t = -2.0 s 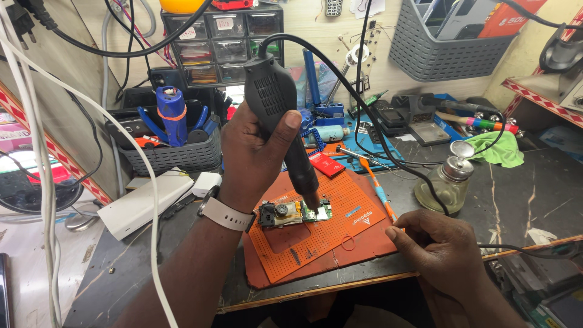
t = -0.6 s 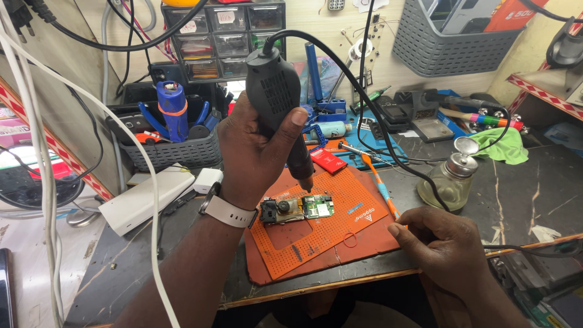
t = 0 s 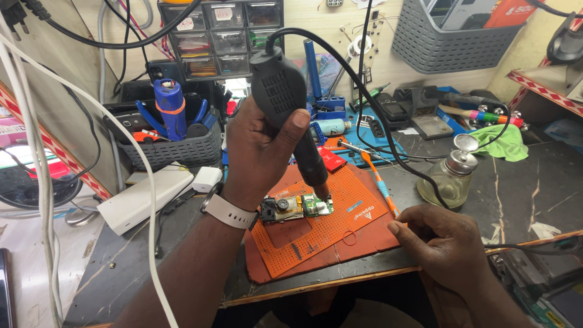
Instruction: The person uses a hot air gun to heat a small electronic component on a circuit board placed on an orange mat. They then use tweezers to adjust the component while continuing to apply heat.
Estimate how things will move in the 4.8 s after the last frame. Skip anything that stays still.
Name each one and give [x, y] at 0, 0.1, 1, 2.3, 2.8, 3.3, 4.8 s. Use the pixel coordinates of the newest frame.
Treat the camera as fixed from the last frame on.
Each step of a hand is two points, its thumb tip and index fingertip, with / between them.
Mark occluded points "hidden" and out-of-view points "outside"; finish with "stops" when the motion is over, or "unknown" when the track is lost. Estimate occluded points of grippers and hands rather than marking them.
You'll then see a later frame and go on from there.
black hot air gun: [292, 124] [288, 122] [280, 124] [274, 120] [256, 118] [251, 118] [290, 126]
left hand: [305, 116]/[295, 107] [301, 114]/[292, 103] [289, 103]/[284, 101] [283, 98]/[277, 98] [266, 89]/[262, 94] [263, 90]/[257, 94] [298, 111]/[293, 109]
right hand: [395, 228]/[400, 221] [395, 228]/[401, 222] [365, 203]/[366, 168] [368, 185]/[375, 177] stops

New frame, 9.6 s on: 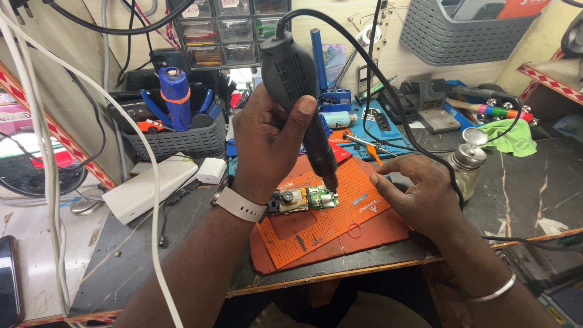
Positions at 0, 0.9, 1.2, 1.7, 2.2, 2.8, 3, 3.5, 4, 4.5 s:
left hand: [311, 100]/[302, 96] [302, 96]/[294, 102] [309, 98]/[303, 101] [308, 99]/[295, 95] [302, 96]/[292, 99] [312, 102]/[303, 105] [310, 102]/[300, 97] [302, 96]/[294, 104] [307, 101]/[298, 96] [303, 99]/[296, 109]

